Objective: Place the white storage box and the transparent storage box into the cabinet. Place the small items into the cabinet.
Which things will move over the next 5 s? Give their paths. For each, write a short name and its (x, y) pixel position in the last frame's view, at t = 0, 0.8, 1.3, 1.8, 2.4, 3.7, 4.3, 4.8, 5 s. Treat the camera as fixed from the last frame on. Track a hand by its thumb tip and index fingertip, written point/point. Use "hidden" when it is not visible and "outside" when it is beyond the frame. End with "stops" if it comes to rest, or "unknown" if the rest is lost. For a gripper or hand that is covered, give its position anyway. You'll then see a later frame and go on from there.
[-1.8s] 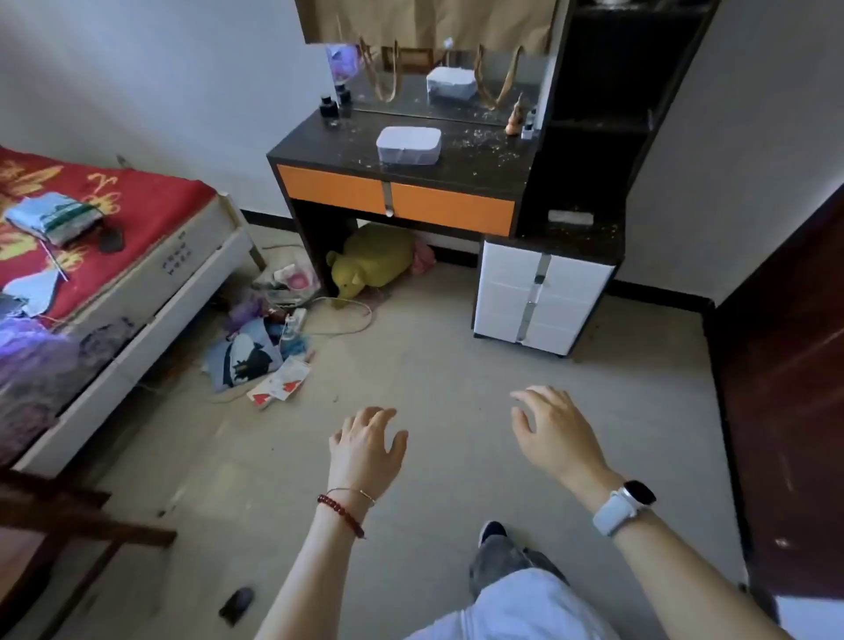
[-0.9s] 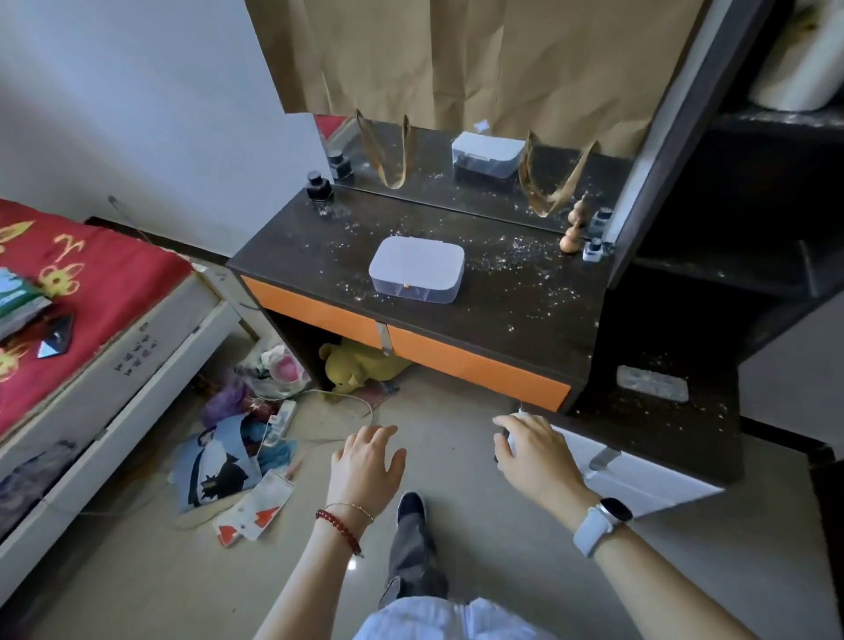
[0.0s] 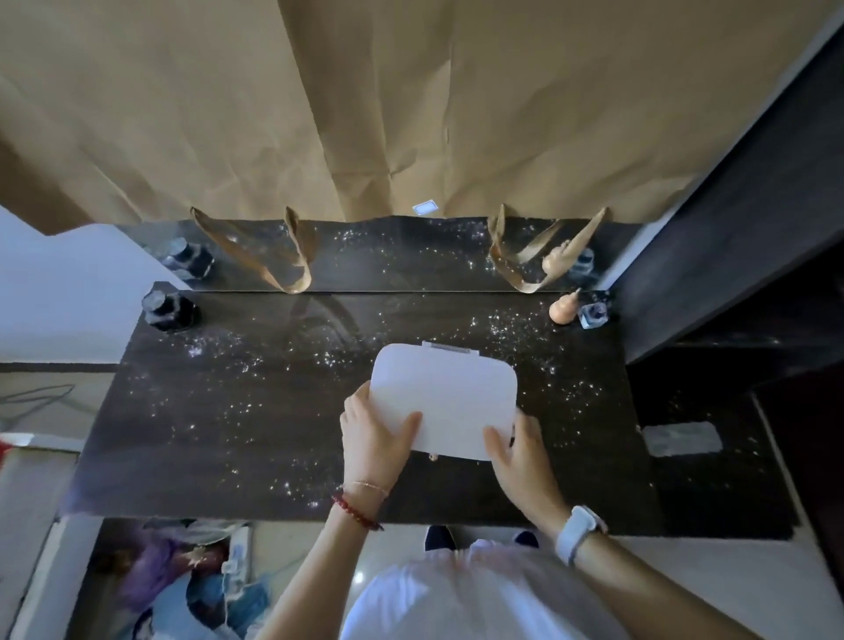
white-lidded storage box: (443, 401) (840, 320) (820, 291) (813, 294) stops
flat transparent storage box: (682, 438) (682, 438) (682, 438) (682, 438) (683, 453) outside stops
small gourd ornament: (564, 309) (564, 309) (564, 309) (564, 309) (564, 309) (564, 309) (564, 309) (572, 307) (593, 319)
small square glass bottle: (593, 314) (593, 314) (593, 314) (593, 314) (593, 314) (593, 314) (607, 347) (620, 378) (660, 407)
left hand: (418, 414)/(378, 389) (811, 362)/(744, 299) (792, 332)/(730, 292) (653, 458)/(622, 414) (651, 457)/(621, 415) (663, 457)/(638, 407) (541, 381)/(525, 366) (580, 325)/(565, 293) (594, 321)/(589, 311)
right hand: (487, 429)/(500, 404) outside outside (719, 473)/(711, 429) (715, 471)/(710, 458) (816, 390)/(800, 362) (597, 327)/(595, 300) (611, 385)/(615, 359) (645, 419)/(652, 388)

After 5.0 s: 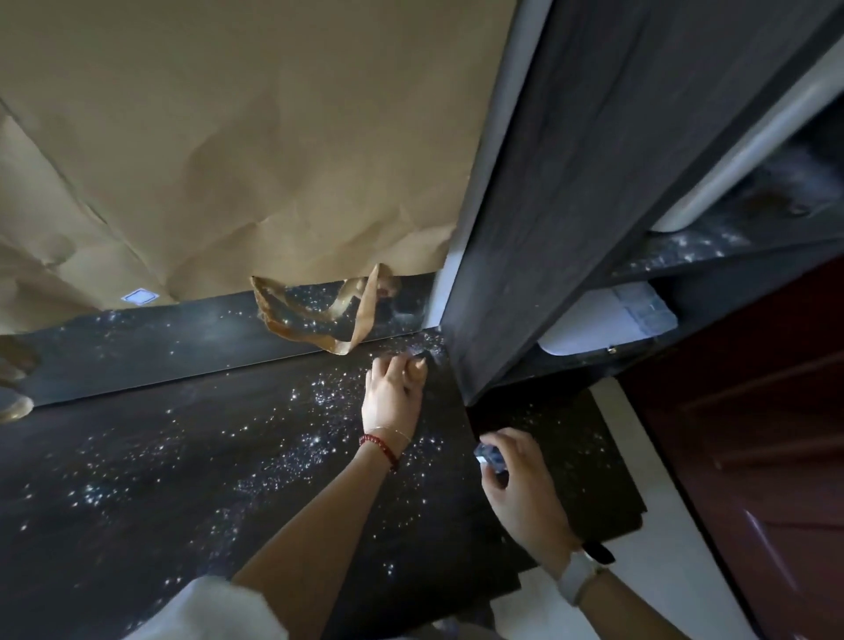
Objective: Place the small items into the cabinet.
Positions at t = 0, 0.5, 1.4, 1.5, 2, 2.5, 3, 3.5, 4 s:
small gourd ornament: (417, 367) (546, 366) (491, 317) stops
small square glass bottle: (489, 457) (610, 441) (613, 418) (595, 405) (547, 377) (504, 352) stops
left hand: (416, 370)/(412, 359) (559, 376)/(554, 360) (557, 391)/(531, 353) (549, 409)/(519, 381) (495, 374)/(479, 338) (483, 431)/(457, 401) outside/(218, 614) outside outside
right hand: (478, 472)/(478, 438) (591, 450)/(599, 418) (600, 427)/(609, 392) (585, 418)/(592, 380) (514, 381)/(517, 354) (538, 457)/(519, 421) (338, 583)/(320, 556) outside outside

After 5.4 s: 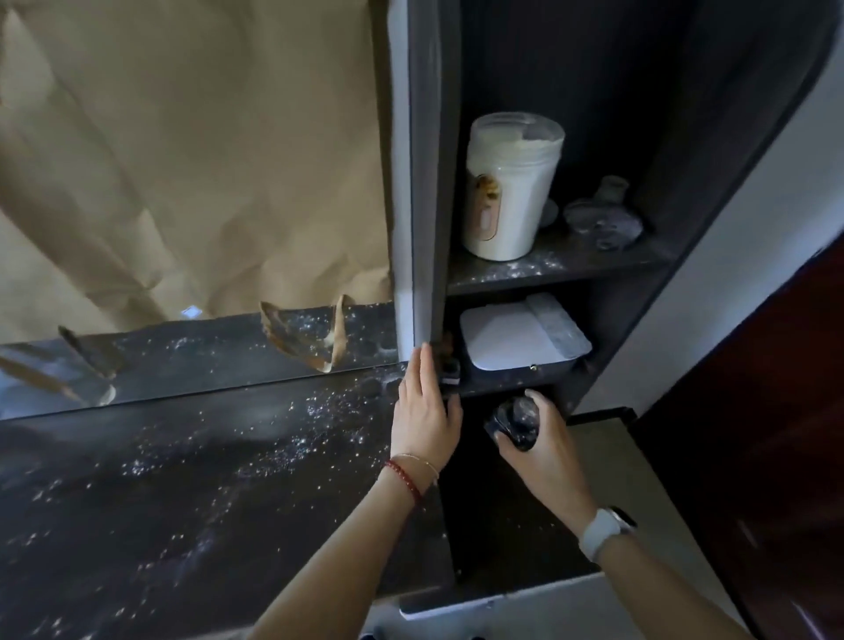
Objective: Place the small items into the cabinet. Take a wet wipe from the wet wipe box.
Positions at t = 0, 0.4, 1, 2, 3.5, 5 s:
black ink bottle: (516, 421) (508, 332) (510, 321) stops
left hand: (451, 392)/(422, 343) (443, 340)/(419, 297) (446, 399)/(421, 358) unknown
right hand: (495, 436)/(521, 391) (495, 344)/(521, 309) (513, 405)/(532, 386) unknown

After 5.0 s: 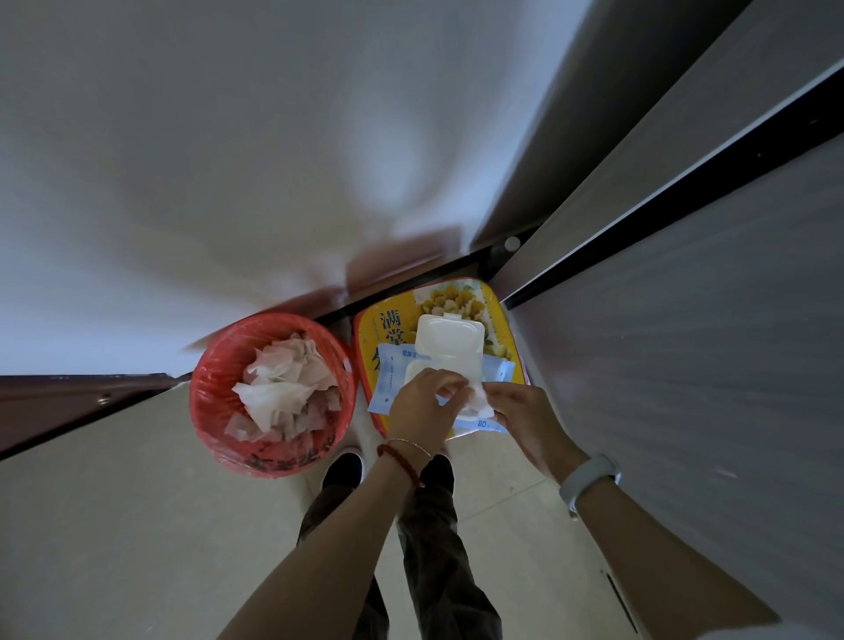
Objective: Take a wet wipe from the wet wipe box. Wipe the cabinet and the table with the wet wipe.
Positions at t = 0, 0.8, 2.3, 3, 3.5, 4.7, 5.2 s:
white wet wipe: (472, 399) (439, 402) (216, 470) hidden hidden outside outside
left hand: (467, 388)/(464, 382) (372, 376)/(378, 381) (167, 461)/(181, 459) unknown
right hand: (486, 396)/(470, 384) (502, 384)/(498, 391) (379, 436)/(372, 386) unknown

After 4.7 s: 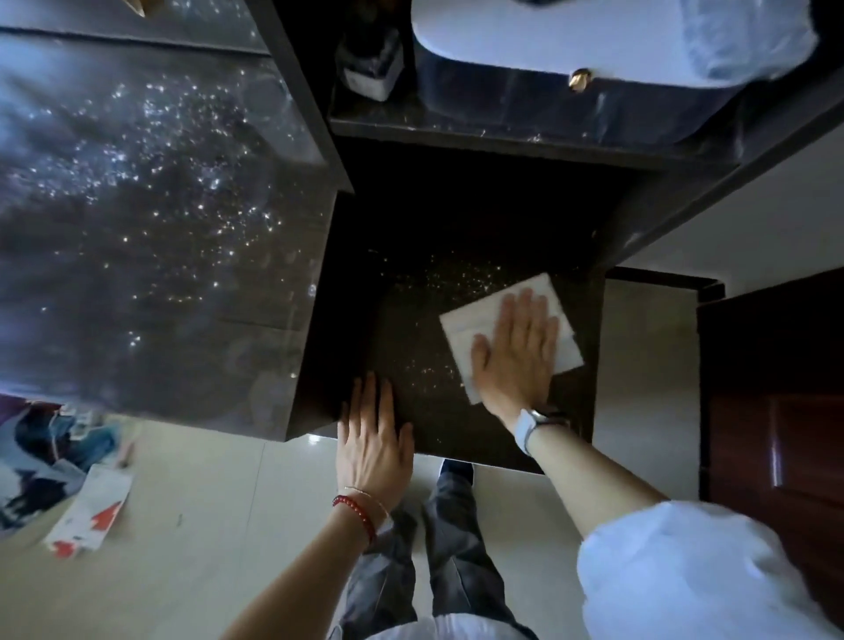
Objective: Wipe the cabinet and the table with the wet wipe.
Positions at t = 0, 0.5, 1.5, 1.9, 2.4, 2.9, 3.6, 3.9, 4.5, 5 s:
white wet wipe: (509, 337) (502, 281) (404, 294) (413, 417) (378, 428) (543, 400) (538, 263) (476, 224) (411, 282) (407, 282)
left hand: (405, 424)/(381, 390) (398, 426)/(373, 386) (327, 460)/(309, 442) (324, 483)/(313, 434) (296, 497)/(294, 445) (435, 448)/(428, 405) (463, 380)/(433, 342) (417, 388)/(385, 358) (407, 398)/(379, 367) (407, 397)/(380, 366)
right hand: (479, 334)/(511, 298) (471, 280)/(497, 247) (367, 313)/(373, 275) (392, 446)/(377, 406) (349, 456)/(347, 412) (522, 397)/(548, 355) (512, 262)/(538, 219) (453, 233)/(456, 185) (395, 301)/(376, 273) (392, 297)/(390, 261)

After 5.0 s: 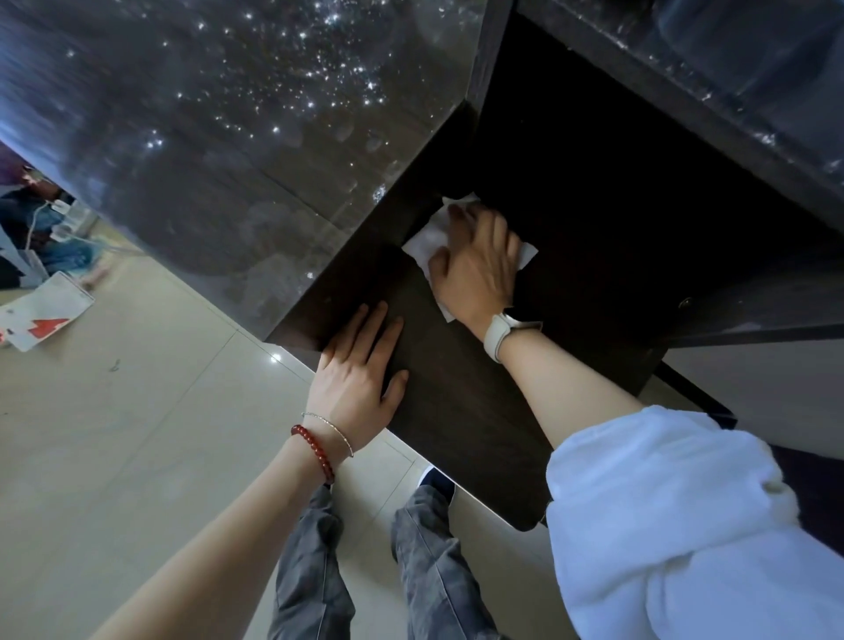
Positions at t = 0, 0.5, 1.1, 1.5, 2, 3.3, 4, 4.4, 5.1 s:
white wet wipe: (464, 251) (462, 257) (458, 255) (462, 255) (573, 306) (308, 249) (429, 19) outside outside
left hand: (404, 367)/(392, 321) (403, 367)/(391, 319) (404, 368)/(392, 320) (403, 367)/(392, 318) (403, 366)/(390, 322) (104, 365)/(138, 318) outside outside outside
right hand: (442, 256)/(457, 220) (427, 241)/(449, 196) (432, 254)/(450, 205) (442, 244)/(453, 201) (536, 314)/(572, 273) (297, 309)/(318, 216) (345, 19)/outside outside outside

